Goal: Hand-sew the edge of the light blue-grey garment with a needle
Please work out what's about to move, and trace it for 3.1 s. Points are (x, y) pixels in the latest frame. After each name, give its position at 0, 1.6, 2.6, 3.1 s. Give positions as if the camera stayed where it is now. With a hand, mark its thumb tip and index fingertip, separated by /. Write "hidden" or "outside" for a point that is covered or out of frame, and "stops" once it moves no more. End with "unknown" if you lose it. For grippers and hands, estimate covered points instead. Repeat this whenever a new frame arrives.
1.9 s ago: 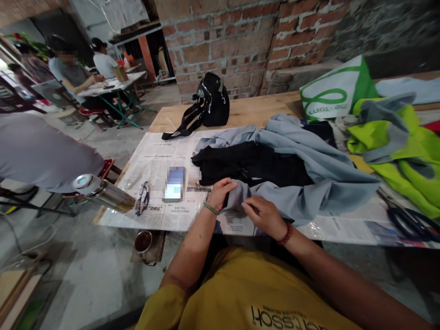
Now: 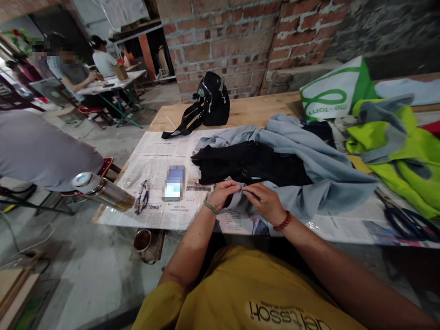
light blue-grey garment: (316, 179) (316, 178) (319, 172) (327, 177)
sewing needle with thread: (242, 190) (237, 186) (277, 169) (300, 195)
left hand: (241, 187)/(240, 187) (241, 189)/(240, 188) (244, 190)/(241, 189) (250, 199)/(249, 199)
right hand: (246, 192)/(240, 191) (247, 179)/(238, 187) (278, 175)/(273, 173) (301, 203)/(293, 197)

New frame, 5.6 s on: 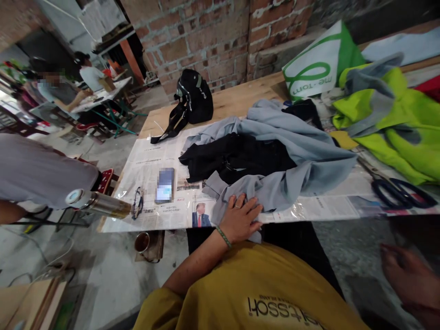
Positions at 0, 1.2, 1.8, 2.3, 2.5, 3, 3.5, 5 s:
light blue-grey garment: (302, 165) (265, 138) (308, 171) stops
left hand: (262, 225)/(264, 207) (187, 156)/(189, 152) (209, 219)/(209, 217) (205, 218)/(206, 216) (197, 215)/(199, 211) (256, 233)/(258, 227) (261, 243)/(264, 245) outside/(278, 277)
right hand: (382, 246)/(371, 233) (336, 126)/(326, 117) (285, 195)/(278, 193) (277, 202)/(280, 203) (274, 213)/(273, 201) (251, 241)/(245, 213) (255, 252)/(241, 227) (290, 321)/(275, 307)

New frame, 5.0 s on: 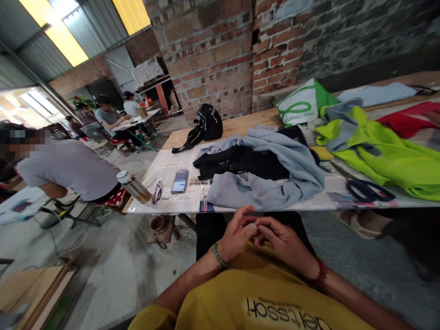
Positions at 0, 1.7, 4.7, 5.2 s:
left hand: (256, 226)/(256, 210) (235, 227)/(237, 230) (210, 222)/(211, 223) (202, 213)/(204, 209)
right hand: (259, 226)/(253, 227) (329, 180)/(333, 181) unknown

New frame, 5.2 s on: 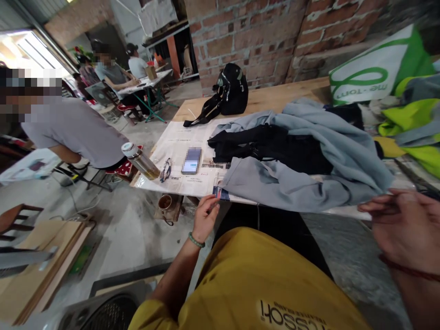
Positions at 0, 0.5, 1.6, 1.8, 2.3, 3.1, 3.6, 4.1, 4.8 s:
light blue-grey garment: (338, 171) (343, 166) (351, 171) stops
sewing needle with thread: hidden (312, 179) (312, 176) (314, 176) (314, 172) (285, 189) (284, 190) (288, 189) (283, 184)
left hand: (218, 205)/(221, 200) (260, 160)/(265, 156) (281, 179)/(280, 179) (289, 186)/(285, 182) (280, 188)/(281, 188) (279, 187)/(282, 185) (281, 192)/(285, 191) (285, 195)/(290, 195) (281, 193)/(287, 193)

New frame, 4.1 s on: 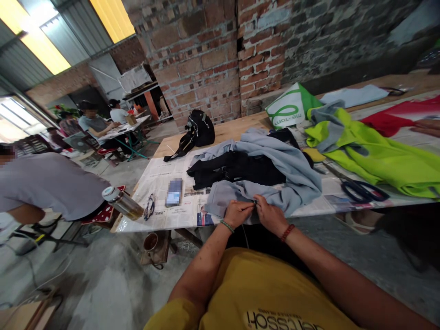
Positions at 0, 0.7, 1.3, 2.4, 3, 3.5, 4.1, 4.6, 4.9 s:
light blue-grey garment: (293, 178) (293, 177) (292, 178) (291, 176) (291, 175) (293, 169) (290, 176) stops
sewing needle with thread: (254, 202) (249, 199) (250, 203) (249, 199) (252, 182) (259, 170) (292, 144) (304, 138) (309, 132)
left hand: (253, 208)/(256, 207) (250, 207)/(254, 205) (254, 212)/(255, 214) (248, 204)/(250, 205) (246, 203)/(247, 205) stops
right hand: (258, 206)/(253, 198) (248, 197)/(252, 204) (252, 206)/(254, 208) (249, 197)/(248, 199) (252, 179)/(253, 181) (263, 168)/(260, 170) (297, 145)/(293, 144) (310, 136)/(306, 135) (315, 132)/(311, 130)

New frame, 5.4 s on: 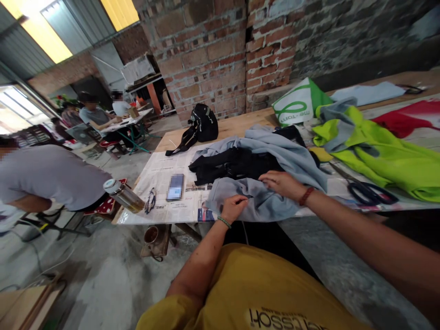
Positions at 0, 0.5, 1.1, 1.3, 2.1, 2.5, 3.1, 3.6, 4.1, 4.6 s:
light blue-grey garment: (298, 171) (298, 175) (296, 175) (295, 175) (293, 174) (292, 174) (289, 175) (291, 177) (295, 176) (297, 176)
sewing needle with thread: (260, 179) (250, 193) (245, 192) (247, 194) (244, 193) (245, 192) (248, 186) (243, 200) (244, 197) (248, 196)
right hand: (265, 180)/(258, 181) (255, 194)/(251, 198) (249, 193)/(245, 194) (247, 193)/(245, 189) (245, 196)/(241, 193) (245, 190)/(247, 193) (251, 191)/(246, 188) (246, 202)/(242, 202) (249, 204)/(243, 200) (251, 199)/(248, 200)

